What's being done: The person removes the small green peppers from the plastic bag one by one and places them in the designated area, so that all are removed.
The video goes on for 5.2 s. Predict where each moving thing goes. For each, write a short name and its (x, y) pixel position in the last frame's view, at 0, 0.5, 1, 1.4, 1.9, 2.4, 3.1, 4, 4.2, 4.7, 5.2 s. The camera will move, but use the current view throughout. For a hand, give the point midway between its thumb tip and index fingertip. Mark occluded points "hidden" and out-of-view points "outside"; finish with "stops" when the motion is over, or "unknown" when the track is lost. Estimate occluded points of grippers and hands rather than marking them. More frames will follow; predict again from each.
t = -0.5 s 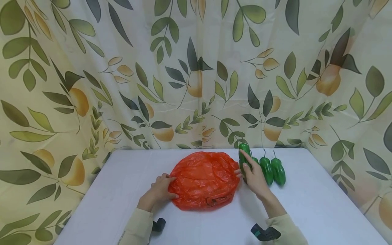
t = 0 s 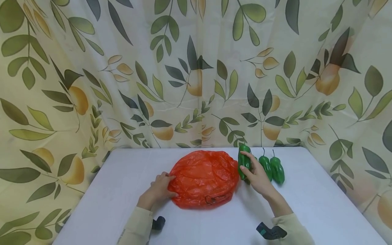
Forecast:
small green pepper: (244, 161) (254, 162) (264, 160) (269, 161) (275, 162) (288, 162) (296, 172) (292, 172) (290, 172) stops
right hand: (247, 158) (257, 163) (266, 160) (273, 160) (279, 160) (291, 161) (301, 169) (298, 171) stops

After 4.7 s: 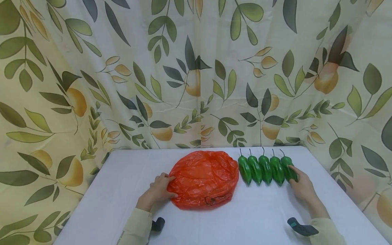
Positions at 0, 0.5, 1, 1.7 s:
right hand: (298, 171) (297, 170) (298, 168) (297, 162)

